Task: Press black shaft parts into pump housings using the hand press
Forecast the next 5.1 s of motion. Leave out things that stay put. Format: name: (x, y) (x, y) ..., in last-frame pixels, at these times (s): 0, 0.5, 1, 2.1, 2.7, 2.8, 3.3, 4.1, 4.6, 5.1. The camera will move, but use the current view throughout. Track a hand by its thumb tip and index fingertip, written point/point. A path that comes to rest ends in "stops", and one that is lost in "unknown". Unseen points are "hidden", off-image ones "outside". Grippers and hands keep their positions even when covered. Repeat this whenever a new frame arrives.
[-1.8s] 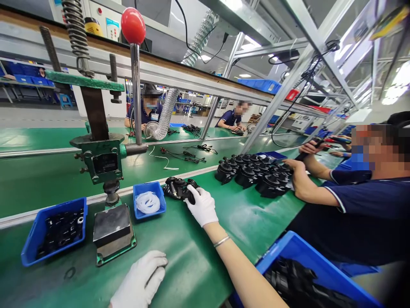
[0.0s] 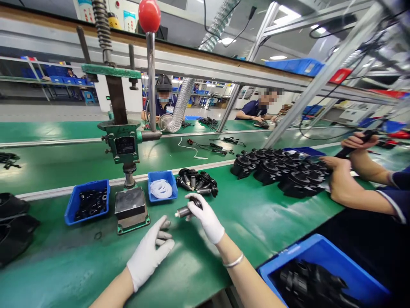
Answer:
metal rotor shaft with black impeller: (190, 208) (146, 230) (146, 231) (140, 230) (145, 236) (142, 242) (142, 226) (147, 222) (150, 216) (153, 217)
left hand: (172, 242)/(168, 220) (146, 236)/(146, 228) (145, 235)/(148, 230) (133, 222)/(142, 228) (140, 247)/(143, 231) (138, 244)/(138, 242) (120, 228)/(121, 223) (105, 195)/(97, 201) (105, 197)/(101, 196) (109, 195)/(106, 196)
right hand: (187, 202)/(186, 198) (166, 216)/(155, 211) (162, 220)/(153, 214) (150, 232)/(151, 223) (153, 238)/(150, 231) (151, 244)/(146, 239) (154, 233)/(153, 224) (155, 224)/(159, 216) (157, 215)/(161, 211) (161, 215)/(161, 210)

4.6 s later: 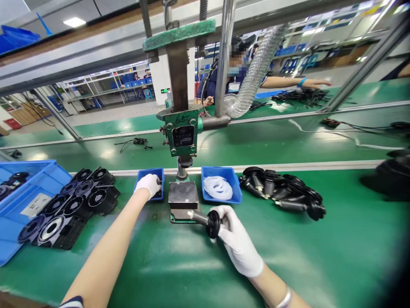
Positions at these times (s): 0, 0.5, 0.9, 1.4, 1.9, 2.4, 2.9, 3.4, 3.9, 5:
metal rotor shaft with black impeller: (206, 222) (211, 224) (212, 220) (206, 228) (217, 219) (230, 210) (233, 208) (230, 209) (210, 225) (208, 225)
small black bushing: hidden hidden (157, 184) (183, 220) (195, 229) (199, 228) (204, 226) (209, 225) (189, 218) (190, 216)
left hand: (161, 186)/(158, 184) (164, 184)/(161, 184) (157, 183)/(157, 179) (181, 218)/(184, 215) (195, 228)/(195, 223) (244, 251)/(237, 247) (242, 257)/(234, 249) (209, 223)/(210, 222) (188, 213)/(189, 214) (190, 217)/(187, 200)
right hand: (216, 224)/(220, 219) (222, 226)/(221, 219) (221, 222)/(222, 216) (214, 234)/(222, 227) (224, 231)/(233, 226) (240, 227)/(246, 218) (240, 221)/(246, 213) (241, 219)/(248, 211) (226, 239)/(226, 228) (216, 228)/(225, 225)

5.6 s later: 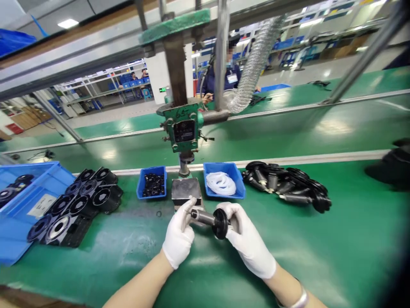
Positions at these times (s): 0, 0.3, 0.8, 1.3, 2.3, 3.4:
metal rotor shaft with black impeller: (212, 221) (217, 219) (217, 221) (226, 222) (214, 263) (210, 245)
small black bushing: (194, 214) (199, 211) (199, 213) (208, 214) hidden hidden
black pump housing: (106, 198) (106, 198) (138, 230) (180, 246) (186, 257) (207, 254)
left hand: (196, 229)/(197, 201) (136, 203)/(138, 190) (141, 234)/(137, 230) (191, 254)/(189, 251) (182, 255)/(185, 241) (214, 283)/(197, 211)
right hand: (222, 224)/(229, 220) (226, 220)/(228, 216) (227, 222)/(230, 215) (239, 226)/(240, 217) (222, 278)/(222, 262) (209, 258)/(202, 232)

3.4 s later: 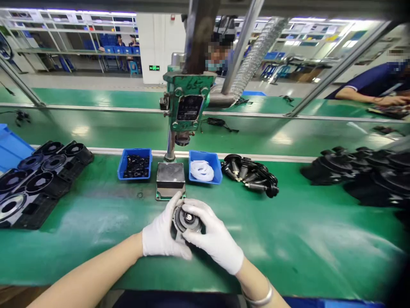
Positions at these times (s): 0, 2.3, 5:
metal rotor shaft with black impeller: (188, 220) (224, 220) (193, 216)
black pump housing: (184, 227) (222, 228) (191, 222)
left hand: (189, 249)/(179, 191) (184, 219)/(179, 192) (191, 239)/(183, 193)
right hand: (185, 230)/(182, 209) (216, 250)/(212, 229) (231, 180)/(222, 178)

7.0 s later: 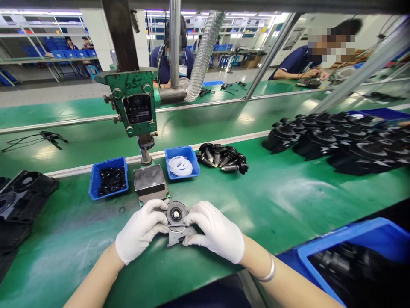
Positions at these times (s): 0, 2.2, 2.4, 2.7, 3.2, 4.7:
metal rotor shaft with black impeller: (176, 214) hidden (170, 212) (171, 213) (164, 217) hidden
black pump housing: (177, 225) hidden (171, 221) (172, 222) (165, 226) (158, 228)
black pump cover with nozzles: hidden (392, 288) outside (226, 216) (211, 219) (163, 215)
right hand: (182, 244)/(187, 225) outside (407, 266)/(409, 256) (227, 226)/(225, 212) (219, 227)/(210, 198) (157, 213)/(158, 201)

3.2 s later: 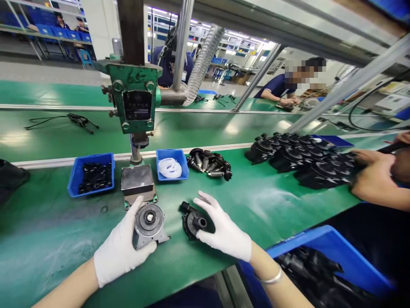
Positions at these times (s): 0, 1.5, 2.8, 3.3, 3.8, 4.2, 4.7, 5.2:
black pump housing: (149, 228) (142, 229) (139, 231) (139, 231) (134, 176) (140, 168) stops
black pump cover with nozzles: (194, 222) (148, 217) (147, 218) (149, 215) (134, 164) (141, 156) stops
press lever with red ball knob: (184, 36) (184, 36) (184, 36) (184, 36) outside hidden hidden hidden
left hand: (149, 238)/(140, 199) (153, 252)/(149, 207) (152, 253)/(141, 195) (147, 244)/(143, 206) (137, 185)/(131, 150) (143, 179)/(136, 148) (142, 179)/(134, 148) (140, 181)/(133, 148)
right hand: (201, 229)/(195, 201) (143, 213)/(144, 202) (140, 215)/(144, 203) (143, 217)/(142, 187) unknown

